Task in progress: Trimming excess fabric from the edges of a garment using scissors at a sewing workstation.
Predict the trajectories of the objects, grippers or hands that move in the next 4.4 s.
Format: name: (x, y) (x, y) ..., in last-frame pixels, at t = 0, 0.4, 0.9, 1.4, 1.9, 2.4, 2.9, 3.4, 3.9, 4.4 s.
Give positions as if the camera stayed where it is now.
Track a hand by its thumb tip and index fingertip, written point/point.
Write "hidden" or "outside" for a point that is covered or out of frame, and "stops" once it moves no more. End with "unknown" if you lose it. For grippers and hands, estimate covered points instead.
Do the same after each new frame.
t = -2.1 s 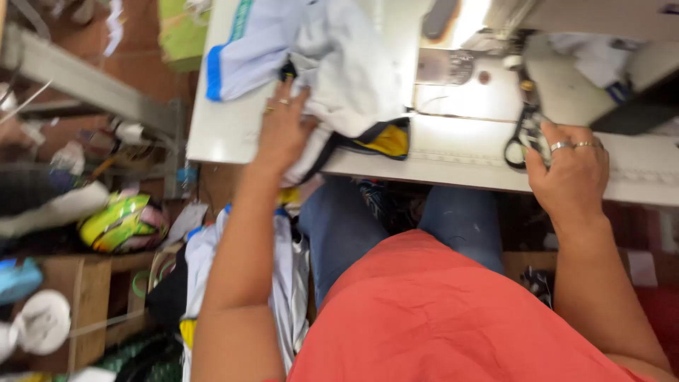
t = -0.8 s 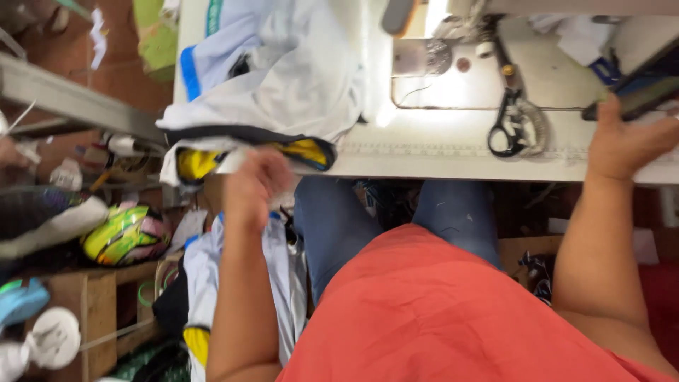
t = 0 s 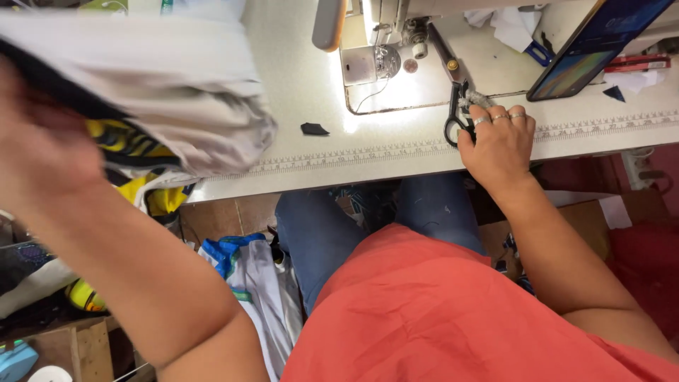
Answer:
white jersey with black trim and yellow panels: (149, 101) (199, 104) (206, 141) (211, 143) (207, 155) (209, 156) (206, 159) (207, 158) (207, 162) (201, 163)
large black-handled tailor's scissors: (458, 87) (461, 88) (439, 147) (351, 189) (339, 189) (347, 185) (355, 187) (351, 183) (359, 181) (349, 179)
left hand: (63, 68)/(56, 69) (255, 96)/(259, 105) (235, 147)/(212, 129) (244, 162)/(233, 149) (259, 171)/(249, 162) (271, 176)/(261, 159) (273, 180)/(264, 163) (288, 183)/(245, 154) (281, 181)/(250, 155) (269, 184)/(261, 159)
right hand: (466, 129)/(474, 106) (478, 144)/(482, 99) (496, 189)/(483, 142) (384, 238)/(375, 178) (371, 230)/(364, 174) (376, 233)/(374, 173) (383, 237)/(379, 176) (379, 232)/(376, 174) (386, 226)/(382, 175) (375, 226)/(375, 169)

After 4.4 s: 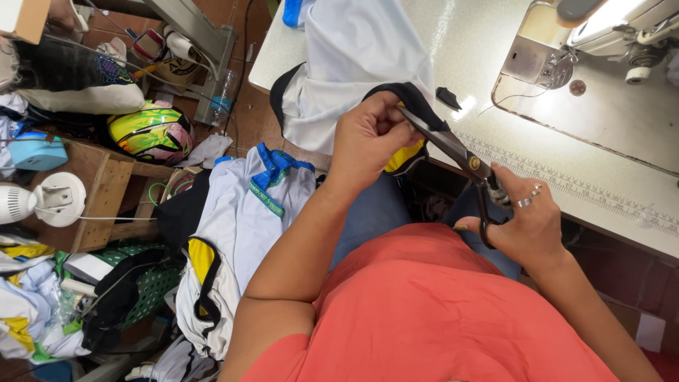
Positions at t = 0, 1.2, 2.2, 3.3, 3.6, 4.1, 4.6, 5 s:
white jersey with black trim and yellow panels: (350, 72) (449, 31) (425, 43) (423, 39) (421, 40) (420, 44) (421, 49) (420, 52)
large black-handled tailor's scissors: (477, 167) (522, 189) (524, 200) (493, 187) (501, 190) (510, 181) (515, 181) (517, 179)
left hand: (408, 129)/(415, 100) outside outside (434, 78)/(437, 82) (439, 79)/(444, 78) (459, 115)/(469, 89) (474, 127)/(469, 77) (485, 151)/(466, 84)
right hand: (456, 223)/(498, 171) (495, 253)/(535, 201) (505, 258)/(531, 212) (484, 251)/(507, 193) (486, 254)/(512, 200) (483, 239)/(533, 189) (484, 237)/(534, 192) (485, 237)/(533, 186)

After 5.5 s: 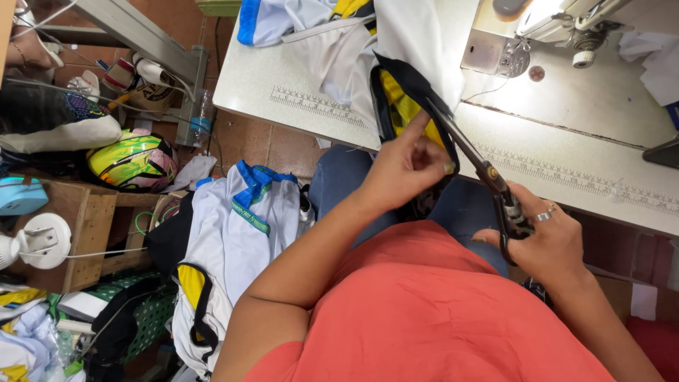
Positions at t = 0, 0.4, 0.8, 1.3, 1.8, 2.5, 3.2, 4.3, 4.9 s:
white jersey with black trim and yellow panels: (371, 62) (376, 61) (376, 65) (374, 67) (376, 68) (375, 65) (375, 62) (406, 72) (391, 74)
large black-handled tailor's scissors: (492, 176) (500, 177) (498, 178) (490, 183) (491, 179) (501, 179) (498, 174) (517, 181) (495, 193)
left hand: (443, 163)/(426, 106) (434, 124)/(430, 103) (445, 135)/(425, 81) (441, 139)/(420, 86) (450, 153)/(428, 97) (445, 122)/(447, 89) (454, 145)/(440, 97) (413, 46)/(406, 58) (427, 123)/(428, 111)
right hand: (476, 235)/(505, 185) (477, 237)/(522, 186) (476, 238)/(516, 187) (472, 248)/(501, 189) (470, 244)/(506, 186) (473, 239)/(522, 187) (471, 231)/(515, 185) (505, 239)/(531, 197) (484, 259)/(515, 198)

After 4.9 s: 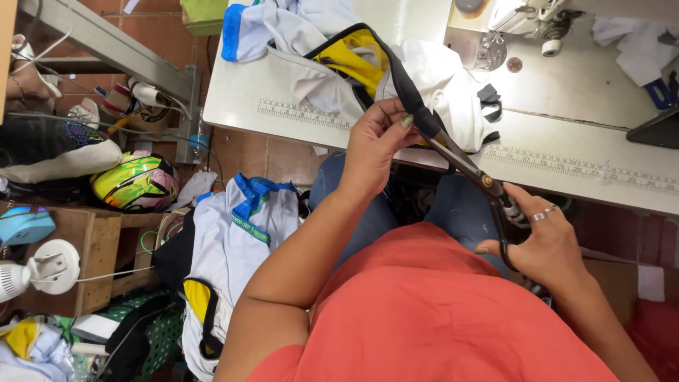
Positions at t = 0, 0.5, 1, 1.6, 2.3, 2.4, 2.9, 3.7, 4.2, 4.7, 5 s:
white jersey with black trim and yellow panels: (371, 74) (375, 68) (377, 71) (378, 69) (389, 68) (388, 67) (385, 68) stops
large black-handled tailor's scissors: (487, 183) (495, 184) (492, 180) (495, 183) (501, 185) (502, 186) (495, 179) (494, 182) (486, 172) (484, 165) (475, 157)
left hand: (410, 119)/(411, 107) (410, 115)/(408, 99) (417, 130)/(420, 108) (418, 129)/(423, 101) (438, 131)/(431, 105) (440, 131)/(431, 104) (447, 138)/(430, 100) (420, 109)/(413, 88) (417, 112)/(406, 83) (425, 120)/(401, 78) (424, 135)/(403, 91)
right hand: (481, 248)/(507, 186) (481, 248)/(521, 191) (481, 245)/(517, 185) (491, 255)/(519, 187) (492, 250)/(523, 191) (492, 248)/(523, 192) (478, 236)/(512, 185) (482, 240)/(513, 187) (473, 233)/(508, 176) (472, 223)/(503, 172) (466, 220)/(494, 164)

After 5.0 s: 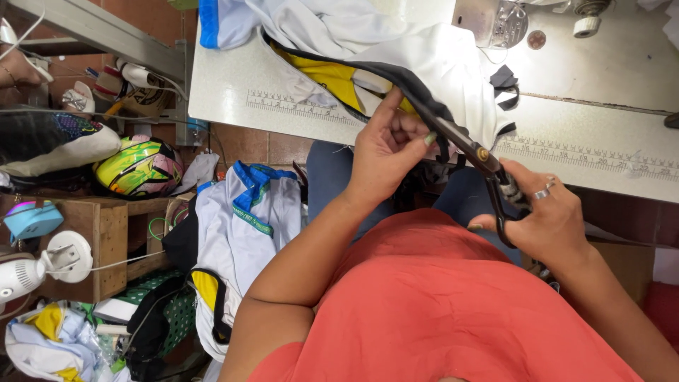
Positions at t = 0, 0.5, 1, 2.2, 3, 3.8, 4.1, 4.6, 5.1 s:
white jersey with black trim and yellow panels: (377, 64) (373, 63) (368, 64) (374, 71) (380, 75) (382, 77) (381, 78) stops
large black-handled tailor's scissors: (484, 157) (472, 156) (459, 155) (459, 154) (463, 162) (461, 157) (461, 157) (456, 157) (446, 152)
left hand: (427, 138)/(402, 87) (397, 121)/(394, 88) (395, 129)/(366, 73) (414, 141)/(379, 84) (401, 136)/(369, 82) (376, 125)/(373, 108) (380, 127)/(369, 104) (380, 127)/(364, 102) (356, 115)/(353, 109)
right hand: (472, 225)/(505, 165) (464, 225)/(502, 163) (459, 221)/(490, 159) (455, 217)/(488, 158) (461, 220)/(494, 162) (461, 218)/(499, 159) (462, 212)/(494, 157) (460, 210)/(488, 158) (451, 208)/(484, 150)

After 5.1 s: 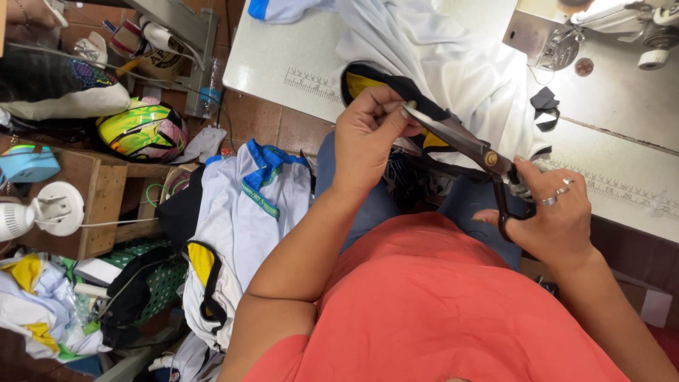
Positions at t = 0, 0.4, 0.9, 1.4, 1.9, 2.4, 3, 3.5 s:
white jersey with black trim and yellow panels: (435, 76) (432, 78) (435, 76) (443, 74) (439, 75) (422, 69) (319, 39) (357, 10)
large black-handled tailor's scissors: (491, 159) (488, 157) (490, 153) (500, 170) (493, 167) (606, 180) (672, 133) outside
black fabric scraps: (544, 103) (544, 103) (544, 103) (544, 103) (544, 103) (544, 103) (544, 103) (466, 179)
left hand: (406, 108)/(404, 102) (408, 116)/(400, 98) (419, 124)/(415, 103) (419, 108)/(426, 103) (421, 105)/(424, 111) (302, 11)/(291, 4) (382, 61)/(359, 27) (417, 25)/outside
right hand: (474, 217)/(520, 164) (472, 215)/(516, 163) (477, 213)/(513, 160) (504, 244)/(515, 179) (496, 239)/(505, 165) (590, 251)/(617, 198) (621, 184)/(657, 155) (465, 199)/(471, 168)

